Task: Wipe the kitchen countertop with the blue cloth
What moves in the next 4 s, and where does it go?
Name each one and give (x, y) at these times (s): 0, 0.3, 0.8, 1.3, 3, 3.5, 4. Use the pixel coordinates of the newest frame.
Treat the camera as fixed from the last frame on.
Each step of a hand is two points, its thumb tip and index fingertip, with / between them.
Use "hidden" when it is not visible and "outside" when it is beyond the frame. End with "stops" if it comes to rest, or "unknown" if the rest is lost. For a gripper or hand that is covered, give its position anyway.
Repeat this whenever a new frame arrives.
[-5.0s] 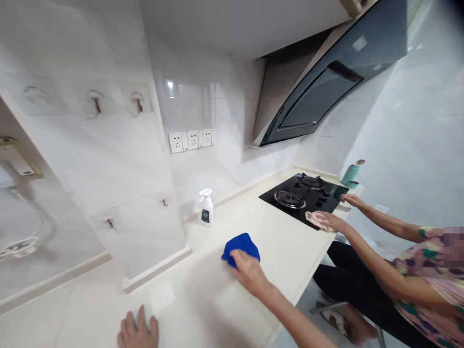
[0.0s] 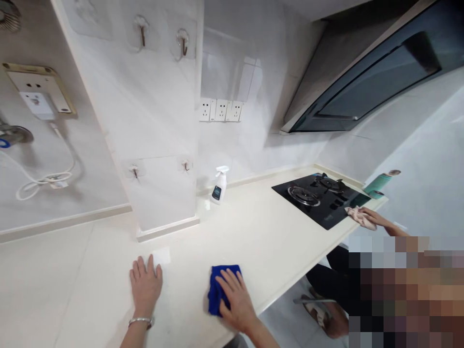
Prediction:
blue cloth: (223, 288) (271, 269) (195, 267) (234, 293) (207, 217) (197, 202) (207, 233)
right hand: (223, 303)/(215, 279) (266, 274)/(267, 260) (185, 280)/(189, 257) (234, 303)/(228, 281) (209, 224)/(208, 213) (196, 206)/(193, 200) (207, 241)/(206, 228)

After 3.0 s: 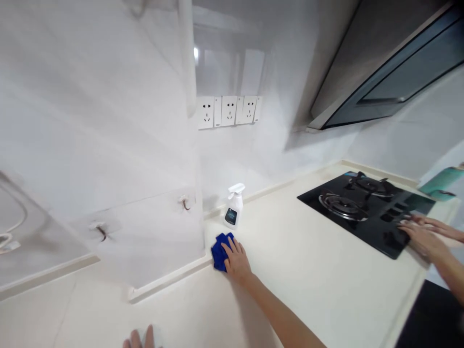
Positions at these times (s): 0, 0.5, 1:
blue cloth: (223, 250) (208, 228) (225, 277)
right hand: (226, 261)/(223, 244) (207, 234)/(203, 225) (226, 290)/(222, 268)

